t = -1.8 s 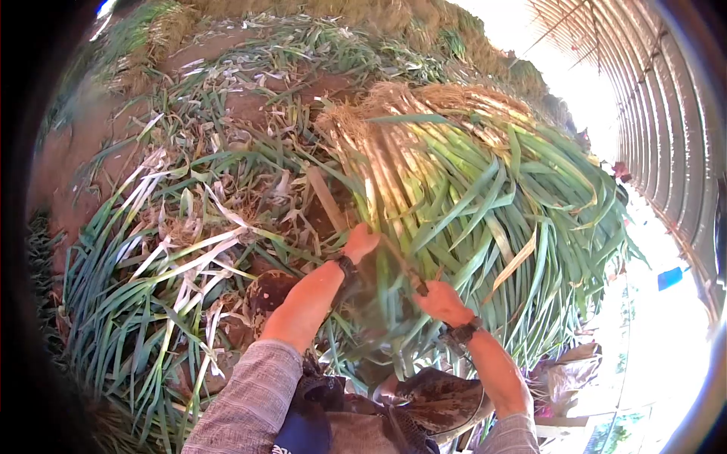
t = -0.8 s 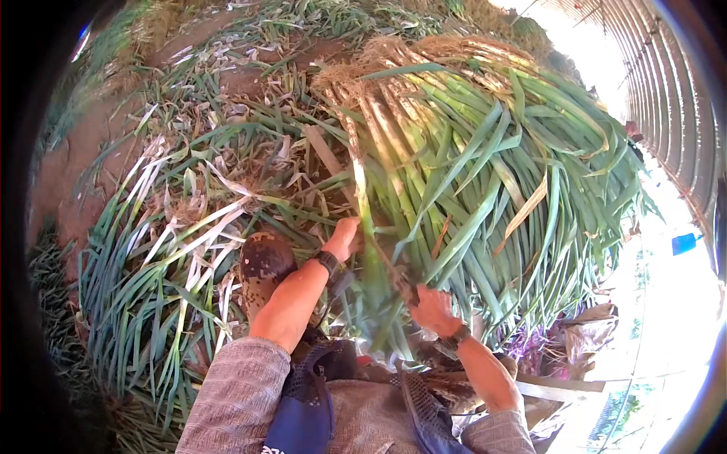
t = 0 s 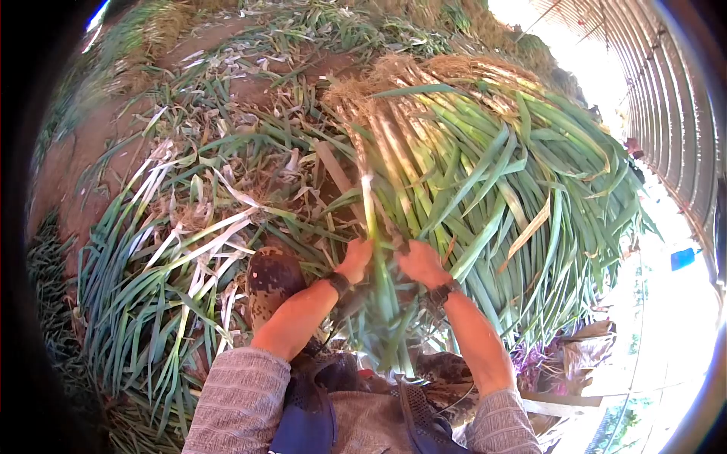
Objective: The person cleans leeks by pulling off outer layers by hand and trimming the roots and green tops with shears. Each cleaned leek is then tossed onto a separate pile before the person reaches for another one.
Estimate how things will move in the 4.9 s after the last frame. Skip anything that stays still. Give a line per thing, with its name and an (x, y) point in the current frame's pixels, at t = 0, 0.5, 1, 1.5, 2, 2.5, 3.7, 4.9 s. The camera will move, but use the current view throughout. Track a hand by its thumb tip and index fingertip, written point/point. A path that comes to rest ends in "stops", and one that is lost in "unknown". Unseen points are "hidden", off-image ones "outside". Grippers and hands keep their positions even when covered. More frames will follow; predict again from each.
metal cutting tool with dark handle: (393, 232) (407, 278) (431, 291) (424, 282) (417, 269) (416, 281) (426, 250) (456, 272)
leek with long green leaves: (373, 233) (370, 240) (389, 269) (370, 245) (386, 266) (378, 273) (219, 135) (163, 247)
left hand: (373, 234)/(376, 240) (361, 224)/(364, 224) (397, 267)/(391, 269) (379, 208)/(365, 205) (397, 243)/(391, 240) (390, 269)/(387, 269) (205, 48)/(199, 65) (395, 206)/(394, 211)
right hand: (395, 248)/(407, 250) (410, 296)/(416, 291) (429, 312)/(436, 306) (430, 305)/(437, 307) (419, 280)/(428, 280) (424, 297)/(437, 298) (433, 273)/(445, 271) (460, 292)/(467, 290)

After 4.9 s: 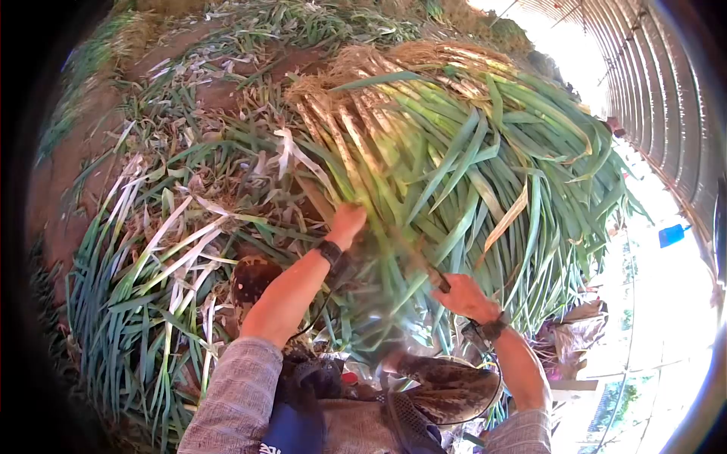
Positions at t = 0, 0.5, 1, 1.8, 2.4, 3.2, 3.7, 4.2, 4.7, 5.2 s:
metal cutting tool with dark handle: (429, 269) (411, 252) (403, 244) (393, 290) (404, 281) (392, 287) (378, 268) (381, 280) (371, 262) (373, 242)
slender leek with green leaves: (368, 211) (369, 212) (364, 210) (350, 255) (366, 255) (361, 266) (351, 270) (345, 268) (332, 261) (326, 256)
left hand: (362, 204)/(361, 209) (374, 226)/(376, 228) (366, 209)/(360, 215) (359, 255)/(360, 255) (367, 259)/(371, 259) (349, 234)/(354, 232) (352, 264)/(353, 258) (338, 245)/(346, 250) (316, 221)/(333, 248) (319, 218)/(328, 241)
right hand: (434, 291)/(443, 287) (418, 271)/(430, 270) (411, 265)/(426, 261) (402, 307)/(413, 304) (410, 306)/(420, 298) (402, 310)/(412, 300) (389, 287)/(395, 283) (389, 295)/(403, 293) (378, 276)/(387, 264) (384, 263)/(394, 253)

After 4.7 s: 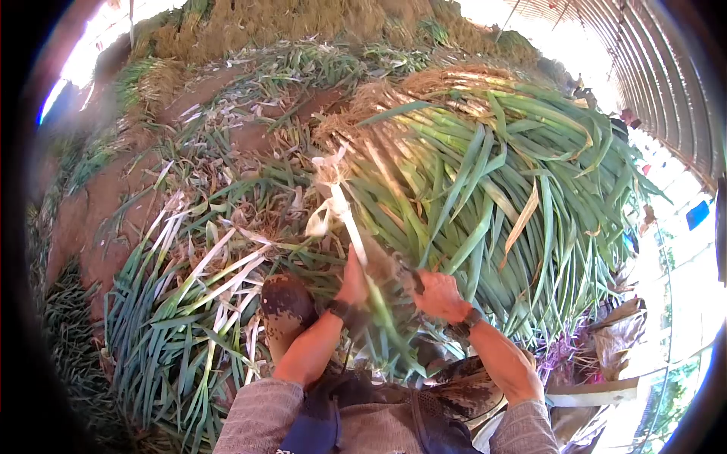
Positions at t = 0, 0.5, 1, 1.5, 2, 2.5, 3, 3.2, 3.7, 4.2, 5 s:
metal cutting tool with dark handle: (402, 271) (403, 252) (393, 262) (390, 254) (385, 260) (391, 263) (388, 260) (385, 258) (401, 236) (423, 213) (454, 281)
slender leek with green leaves: (367, 272) (362, 268) (362, 271) (363, 269) (368, 283) (376, 290) (374, 294) (373, 295) (354, 276) (155, 211) hidden
left hand: (351, 239)/(368, 261) (354, 236)/(362, 255) (343, 235)/(360, 251) (338, 237)/(360, 249) (349, 257)/(366, 270) (359, 262)/(375, 277) (356, 267)/(372, 280) (352, 266)/(372, 279) (329, 240)/(352, 255) (130, 149)/(149, 167) (399, 206)/(393, 212)
right hand: (409, 283)/(417, 273) (414, 270)/(422, 261) (405, 273)/(416, 265) (400, 267)/(414, 259) (395, 275)/(408, 268) (401, 275)/(414, 271) (395, 275)/(407, 269) (391, 270)/(405, 266) (405, 255)/(420, 251) (434, 233)/(446, 228) (463, 292)/(470, 291)

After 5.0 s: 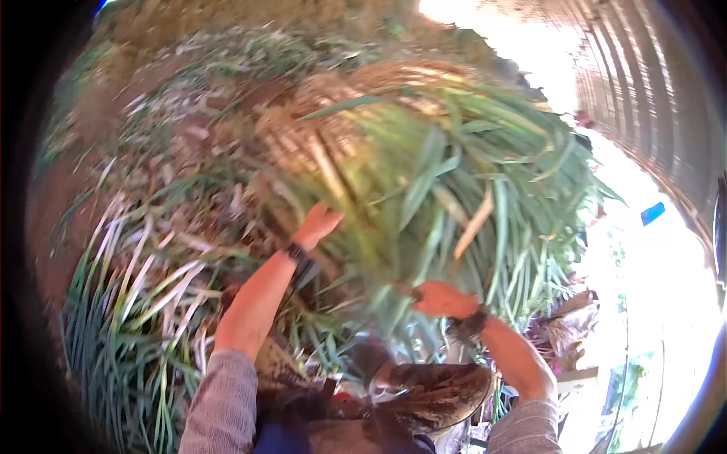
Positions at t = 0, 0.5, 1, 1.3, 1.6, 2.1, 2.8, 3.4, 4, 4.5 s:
metal cutting tool with dark handle: (402, 289) (412, 282) (390, 309) (383, 305) (367, 299) (345, 266) (310, 223) (372, 295) (358, 283) (359, 264)
thick leek with green leaves: (352, 216) (355, 233) (342, 249) (335, 256) (326, 257) (317, 257) (315, 253) (290, 236) (295, 242) (208, 151)
left hand: (342, 210)/(336, 216) (359, 232)/(351, 234) (344, 249)/(341, 244) (333, 246)/(335, 249) (319, 249)/(323, 246) (315, 252)/(318, 252) (315, 254)/(324, 257) (280, 225)/(299, 224) (273, 220)/(295, 221) (163, 107)/(183, 116)
right hand: (413, 301)/(420, 299) (424, 299)/(430, 302) (405, 321)/(413, 319) (395, 321)/(402, 318) (376, 312)/(383, 309) (351, 280)/(356, 275) (319, 235)/(331, 229) (379, 311)/(388, 302) (369, 299)/(378, 287) (369, 282)/(374, 275)

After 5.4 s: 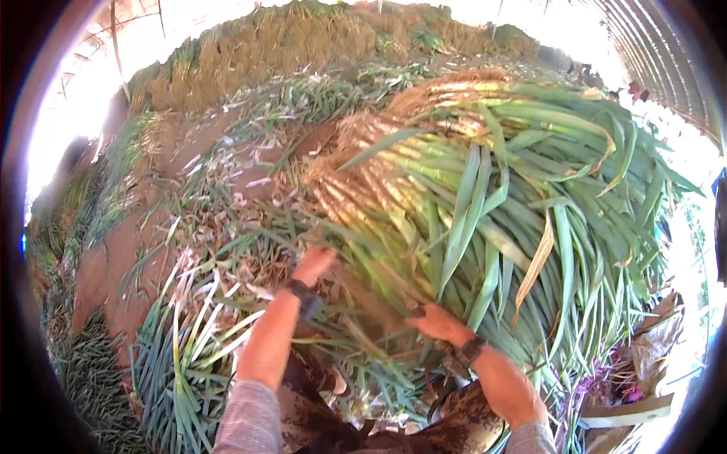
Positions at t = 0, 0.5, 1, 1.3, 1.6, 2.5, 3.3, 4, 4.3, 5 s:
metal cutting tool with dark handle: (406, 302) (422, 316) (425, 337) (408, 319) (394, 297) (412, 334) (355, 279) (454, 352) (446, 350) (438, 348)
leek with long green leaves: hidden (369, 291) (385, 303) (377, 295) (380, 298) (398, 323) (395, 312) (382, 304) (376, 302) (372, 300)
left hand: (338, 245)/(333, 244) (371, 271)/(360, 271) (375, 294)/(384, 295) (372, 292)/(382, 296) (377, 293)/(385, 295) (401, 323)/(410, 320) (406, 321)/(415, 322) (378, 304)/(396, 304) (368, 299)/(378, 295) (365, 289)/(372, 291)
right hand: (408, 318)/(415, 316) (426, 335)/(431, 327) (431, 346)/(449, 345) (411, 325)/(428, 323) (401, 310)/(416, 306) (418, 339)/(435, 338) (368, 292)/(379, 285) (465, 364)/(478, 357) (458, 366)/(472, 357) (449, 364)/(460, 354)

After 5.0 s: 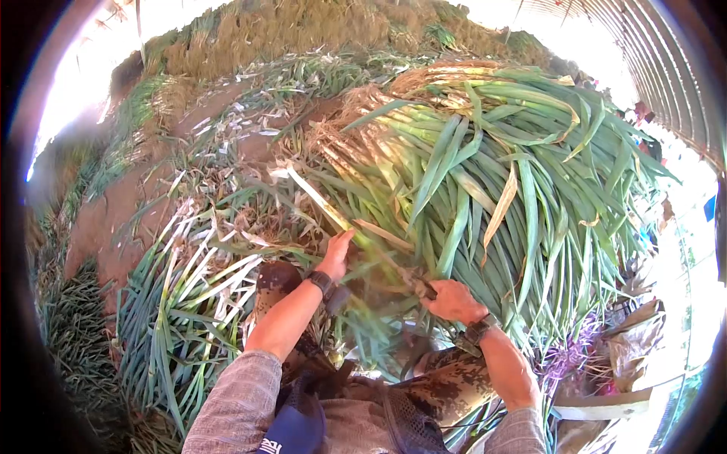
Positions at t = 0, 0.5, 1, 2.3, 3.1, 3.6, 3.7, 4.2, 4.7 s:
metal cutting tool with dark handle: (411, 280) (406, 275) (399, 272) (370, 249) (363, 252) (410, 266) (422, 262) (486, 201) (526, 156)
leek with long green leaves: (357, 236) (360, 245) (360, 250) (358, 246) (349, 249) (174, 209) (135, 217) (191, 281) hidden
left hand: (351, 224)/(357, 229) (350, 235)/(366, 237) (360, 241)/(367, 239) (365, 257)/(370, 251) (347, 249)/(359, 246) (138, 158)/(137, 156) (98, 164)/(103, 164) (202, 196)/(198, 200) (435, 106)/(430, 107)
right hand: (421, 296)/(432, 291) (411, 291)/(421, 285) (406, 285)/(412, 277) (381, 262)/(385, 251) (374, 268)/(383, 258) (420, 286)/(431, 279) (429, 282)/(440, 279) (495, 234)/(509, 233) (536, 179)/(548, 184)

